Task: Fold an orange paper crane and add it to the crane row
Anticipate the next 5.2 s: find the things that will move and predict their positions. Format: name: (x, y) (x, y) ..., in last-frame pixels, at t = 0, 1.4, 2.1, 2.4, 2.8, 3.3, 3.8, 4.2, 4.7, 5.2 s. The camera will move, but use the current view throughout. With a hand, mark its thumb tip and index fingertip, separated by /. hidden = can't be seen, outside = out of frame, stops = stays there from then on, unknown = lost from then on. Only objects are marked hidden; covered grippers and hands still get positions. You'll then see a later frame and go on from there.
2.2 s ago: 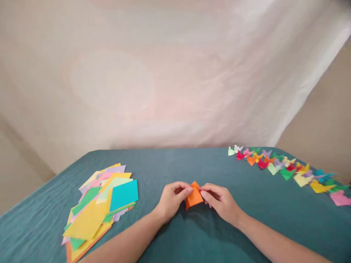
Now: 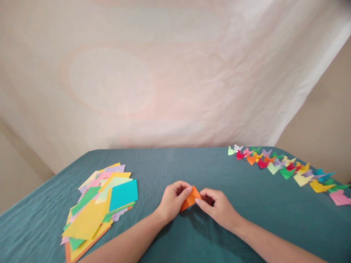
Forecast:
orange origami paper: (191, 198) (194, 197) (195, 195) (195, 197) (193, 195) (192, 194) (194, 195) (197, 192) (198, 187) (198, 188)
left hand: (193, 189)/(192, 192) (197, 195)/(194, 198) (193, 192)/(192, 196) (194, 193)/(192, 199) (193, 190)/(190, 196) (191, 187)/(190, 194) (190, 186)/(193, 195) (191, 187)/(192, 186) (193, 193)/(196, 183) (196, 198)/(197, 185)
right hand: (198, 201)/(201, 206) (199, 197)/(203, 205) (200, 195)/(203, 202) (199, 198)/(202, 204) (198, 195)/(201, 203) (199, 192)/(201, 199) (203, 188)/(201, 188) (205, 186)/(203, 183) (207, 183)/(206, 181) (204, 185)/(205, 185)

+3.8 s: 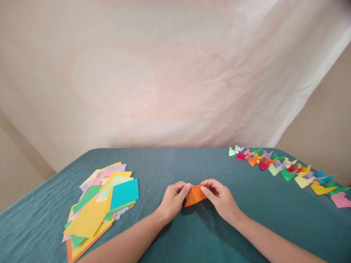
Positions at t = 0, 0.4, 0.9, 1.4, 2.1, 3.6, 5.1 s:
orange origami paper: (195, 195) (198, 191) (199, 187) (200, 188) (199, 192) (199, 196) (200, 196)
left hand: (191, 185)/(194, 195) (192, 187)/(193, 185) (195, 193)/(197, 183) (197, 197)/(198, 184) (200, 201)/(202, 187) (197, 196)/(201, 196) (198, 197)/(200, 199)
right hand: (204, 188)/(202, 188) (206, 185)/(204, 183) (208, 183)/(207, 181) (206, 185)/(206, 185) (203, 188)/(202, 186) (202, 193)/(200, 195) (203, 191)/(200, 194)

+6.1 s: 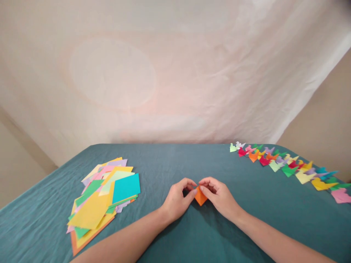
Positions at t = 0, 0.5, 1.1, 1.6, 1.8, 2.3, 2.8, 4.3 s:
left hand: (196, 191)/(197, 188) (192, 192)/(195, 192) (195, 196)/(201, 196) (193, 199)/(203, 194) (193, 198)/(203, 194) (191, 203)/(203, 191) (195, 205)/(202, 189) (203, 216)/(201, 186)
right hand: (201, 188)/(200, 186) (201, 188)/(198, 188) (200, 189)/(197, 189) (203, 193)/(200, 196) (204, 195)/(200, 196) (204, 194)/(200, 196) (205, 196)/(198, 197) (217, 210)/(197, 208)

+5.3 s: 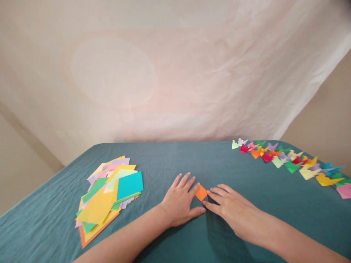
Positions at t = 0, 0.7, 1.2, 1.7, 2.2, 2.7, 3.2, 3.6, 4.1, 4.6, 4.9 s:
right hand: (220, 214)/(203, 204) (209, 193)/(200, 193) (203, 196)/(200, 194) (203, 197)/(202, 197) (204, 195)/(200, 195) (214, 190)/(201, 187) (206, 192)/(198, 188) (210, 194)/(203, 194) (209, 200)/(202, 193) (208, 192)/(201, 188) (207, 192)/(201, 187)

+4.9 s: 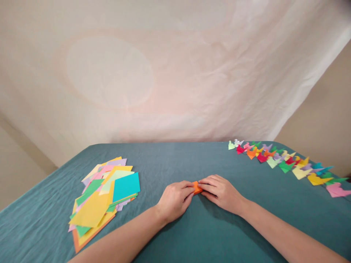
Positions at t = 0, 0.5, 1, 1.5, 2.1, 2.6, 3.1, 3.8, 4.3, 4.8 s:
left hand: (193, 194)/(200, 192) (193, 196)/(199, 192) (196, 200)/(199, 194) (195, 201)/(195, 195) (195, 199)/(191, 196) (194, 195)/(194, 192) (193, 195)/(196, 193) (191, 193)/(191, 194) (189, 192)/(191, 193) (186, 196)/(190, 198)
right hand: (204, 192)/(198, 187) (208, 193)/(197, 188) (205, 197)/(195, 189) (211, 199)/(200, 198) (204, 198)/(196, 183) (203, 195)/(195, 187) (202, 194)/(196, 189) (200, 193)/(197, 194) (199, 188)/(198, 193) (197, 186)/(198, 191)

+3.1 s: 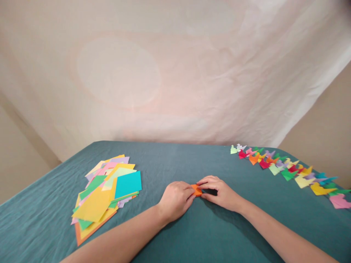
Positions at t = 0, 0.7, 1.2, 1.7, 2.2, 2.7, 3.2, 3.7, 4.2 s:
left hand: (194, 196)/(197, 194) (193, 194)/(193, 196) (191, 193)/(192, 194) (187, 197)/(191, 199) (187, 195)/(190, 194) (205, 220)/(199, 192) (205, 219)/(196, 191) (205, 223)/(195, 194) (205, 223)/(195, 194)
right hand: (203, 196)/(197, 191) (202, 195)/(198, 196) (201, 190)/(199, 195) (199, 188)/(199, 192) stops

